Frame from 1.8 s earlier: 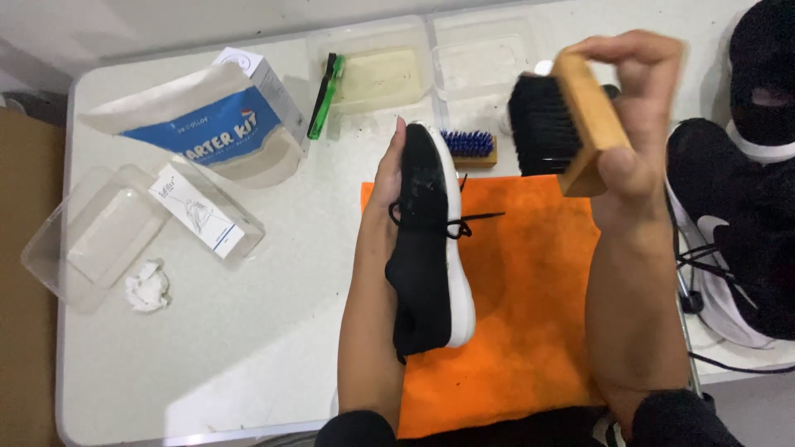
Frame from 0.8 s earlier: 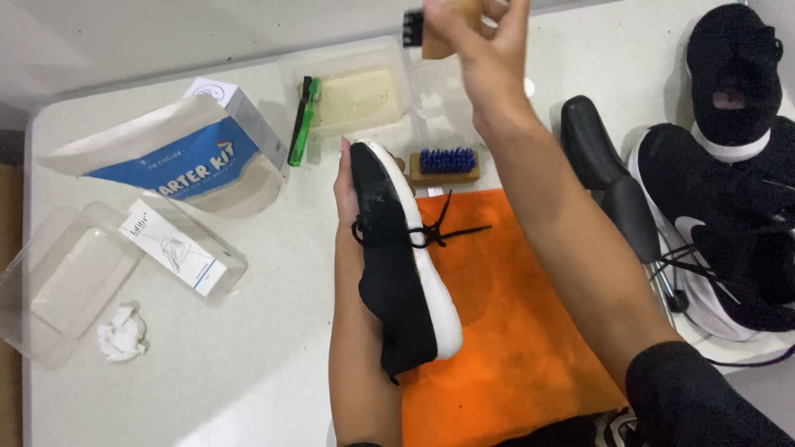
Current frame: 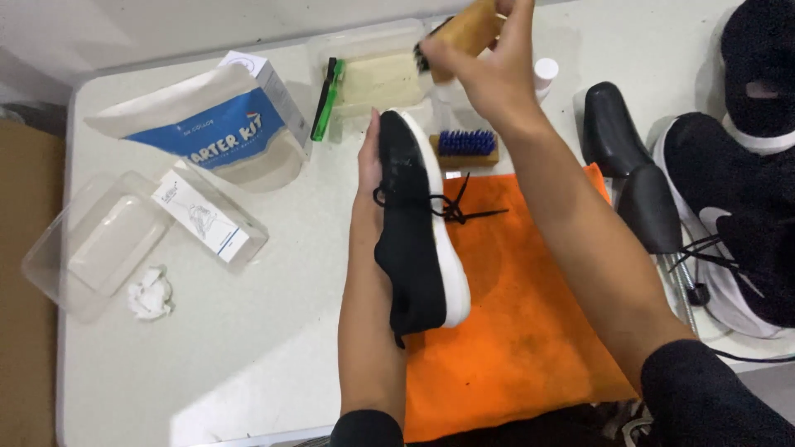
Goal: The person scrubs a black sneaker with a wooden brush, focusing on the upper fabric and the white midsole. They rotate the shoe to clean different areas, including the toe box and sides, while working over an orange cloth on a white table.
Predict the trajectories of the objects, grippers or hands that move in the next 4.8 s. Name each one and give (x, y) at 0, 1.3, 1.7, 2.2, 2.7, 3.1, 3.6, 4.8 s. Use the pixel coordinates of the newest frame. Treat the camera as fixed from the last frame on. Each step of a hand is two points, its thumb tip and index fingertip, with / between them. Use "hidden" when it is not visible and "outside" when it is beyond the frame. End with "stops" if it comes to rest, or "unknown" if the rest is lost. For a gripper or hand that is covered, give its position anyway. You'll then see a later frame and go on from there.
black sneaker with white sole: (417, 226) (440, 237) (437, 236) (444, 233) (440, 237) (450, 237) (459, 248) (467, 247)
wooden brush with black bristles: (460, 37) (466, 114) (472, 166) (497, 134) (481, 198) (513, 117) (505, 138) (513, 138)
left hand: (375, 112)/(396, 112) (417, 123)/(436, 129) (415, 121)/(440, 134) (422, 123)/(444, 133) (422, 122)/(451, 139) (411, 132)/(453, 135) (423, 138)/(469, 145) (438, 197)/(470, 172)
right hand: (428, 44)/outside (438, 158)/(466, 70) (473, 217)/(445, 175) (484, 172)/(488, 95) (480, 251)/(455, 169) (481, 163)/(525, 79) (484, 191)/(502, 93) (480, 167)/(502, 100)

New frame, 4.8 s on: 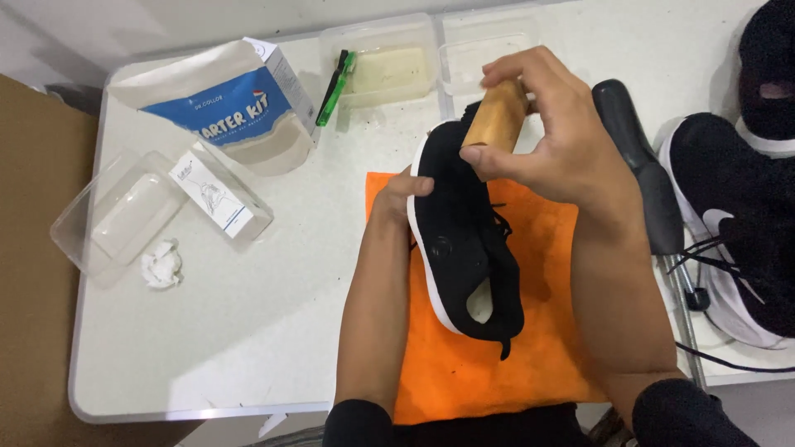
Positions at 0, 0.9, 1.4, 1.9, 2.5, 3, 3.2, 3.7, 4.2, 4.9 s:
wooden brush with black bristles: (494, 122) (470, 130) (491, 113) (471, 150) (471, 141) (469, 126) (468, 136) (470, 137) (474, 135) (512, 96)
left hand: (432, 185)/(467, 163) (429, 154)/(473, 154) (434, 128)/(478, 136) (429, 124)/(479, 138) (433, 125)/(482, 136) (429, 130)/(469, 137) (434, 127)/(475, 134) (428, 149)/(460, 157) (414, 161)/(444, 168) (445, 118)/(479, 133)
right hand: (462, 149)/(485, 84) (449, 159)/(456, 114) (461, 142)/(475, 90) (454, 194)/(446, 139) (452, 186)/(452, 124) (442, 170)/(450, 108) (443, 176)/(446, 122) (450, 180)/(450, 120) (458, 178)/(453, 119) (481, 137)/(500, 77)

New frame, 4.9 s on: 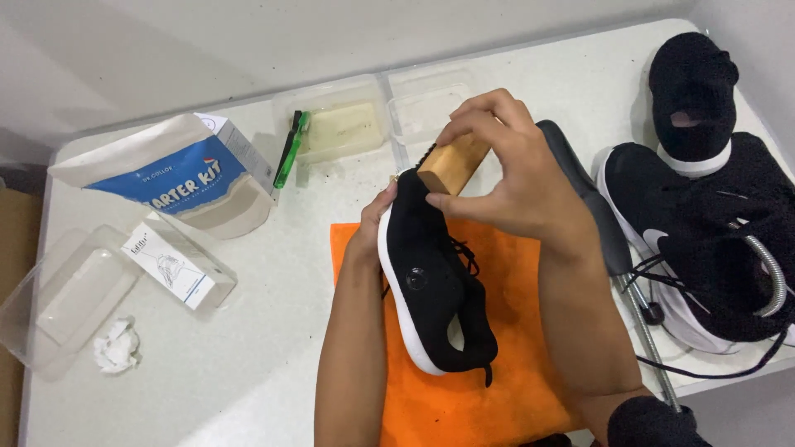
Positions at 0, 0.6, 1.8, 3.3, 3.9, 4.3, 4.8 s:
wooden brush with black bristles: (453, 161) (440, 177) (440, 187) (436, 198) (442, 197) (438, 195) (427, 205)
left hand: (400, 172)/(434, 182) (400, 177)/(446, 180) (388, 175)/(431, 174) (415, 175)/(427, 168) (413, 177)/(431, 171) (404, 179)/(429, 168) (397, 187)/(420, 173)
right hand: (430, 200)/(439, 146) (424, 221)/(422, 158) (430, 235)/(426, 170) (426, 243)/(419, 178) (429, 238)/(428, 182) (433, 238)/(427, 180) (421, 249)/(417, 187)

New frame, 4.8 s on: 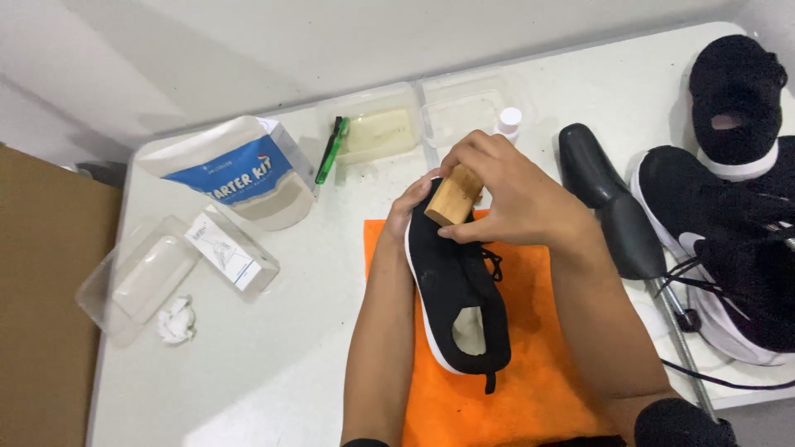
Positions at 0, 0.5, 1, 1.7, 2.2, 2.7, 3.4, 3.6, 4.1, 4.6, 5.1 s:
wooden brush with black bristles: (455, 195) (454, 190) (467, 186) (480, 188) (474, 190) (484, 183) (483, 188) (488, 188) (472, 210) (473, 206) (468, 214)
left hand: (429, 181)/(451, 170) (425, 181)/(450, 171) (442, 184)/(473, 183) (427, 173)/(467, 177) (434, 184)/(456, 174) (443, 188)/(457, 177) (441, 189)/(452, 174) (443, 190)/(456, 180) (440, 200)/(443, 184) stops
right hand: (448, 236)/(446, 179) (452, 221)/(450, 173) (457, 226)/(459, 170) (469, 232)/(471, 173) (464, 235)/(464, 174) (480, 225)/(475, 162) (477, 230)/(475, 170) (481, 232)/(479, 171) (467, 254)/(463, 194) (468, 252)/(467, 190) (461, 257)/(461, 197)

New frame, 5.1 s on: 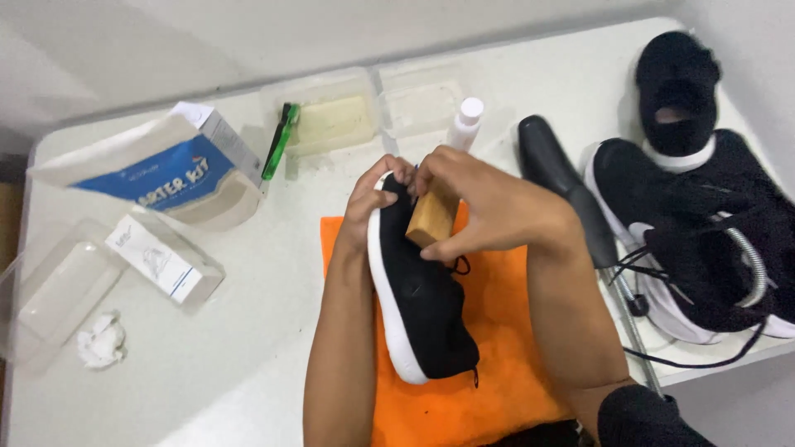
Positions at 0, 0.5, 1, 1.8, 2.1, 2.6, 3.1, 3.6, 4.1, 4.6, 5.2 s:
black sneaker with white sole: (419, 283) (414, 282) (418, 282) (417, 284) (417, 283) (414, 284) (395, 283) (393, 282) (399, 280) (407, 279) (409, 285)
wooden brush with black bristles: (432, 214) (437, 195) (443, 201) (438, 197) (434, 209) (445, 195) (398, 96) (405, 99) (398, 134) (420, 191) (413, 192)
left hand: (396, 200)/(400, 180) (393, 202)/(395, 179) (397, 204)/(400, 179) (394, 203)/(397, 179) (396, 204)/(398, 180) (391, 200)/(394, 179) (367, 206)/(375, 191) (367, 205)/(379, 187) (378, 194)/(384, 185) (380, 184)/(388, 178) (386, 190)/(409, 159)
right hand: (427, 260)/(424, 195) (437, 232)/(433, 178) (436, 241)/(436, 182) (431, 238)/(433, 178) (428, 250)/(426, 188) (442, 234)/(444, 177) (372, 101)/(411, 66) (390, 104)/(423, 75) (379, 150)/(395, 97) (407, 231)/(407, 159) (401, 241)/(400, 162)

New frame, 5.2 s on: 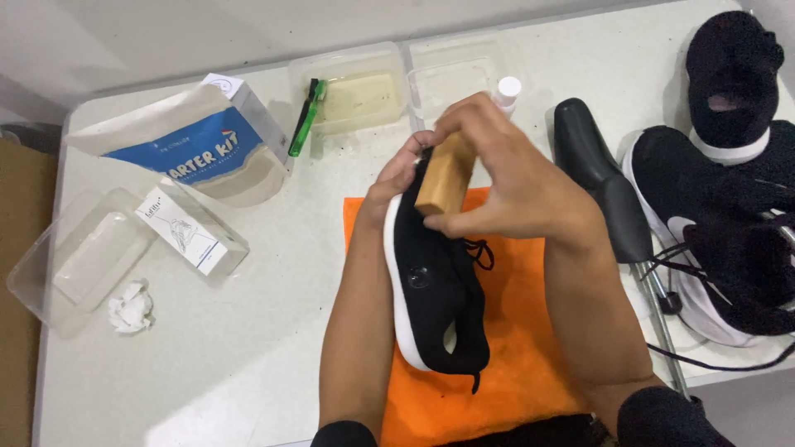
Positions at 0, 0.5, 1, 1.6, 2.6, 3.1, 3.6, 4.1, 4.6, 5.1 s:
wooden brush with black bristles: (445, 174) (457, 183) (457, 175) (476, 146) (474, 139) (458, 165) (454, 175) (485, 132) (457, 151) (459, 154)
left hand: (414, 170)/(438, 140) (410, 217)/(454, 180) (425, 191)/(453, 179) (423, 156)/(458, 171) (415, 158)/(441, 169) (409, 157)/(443, 156) (406, 161)/(439, 163) (400, 159)/(434, 164) (412, 155)/(441, 156) (408, 162)/(436, 161)
right hand: (429, 224)/(433, 141) (450, 230)/(439, 154) (445, 217)/(440, 150) (457, 186)/(466, 116) (450, 176)/(473, 110) (451, 209)/(450, 128) (449, 218)/(437, 141) (466, 170)/(486, 93) (436, 196)/(452, 110) (440, 207)/(453, 117)

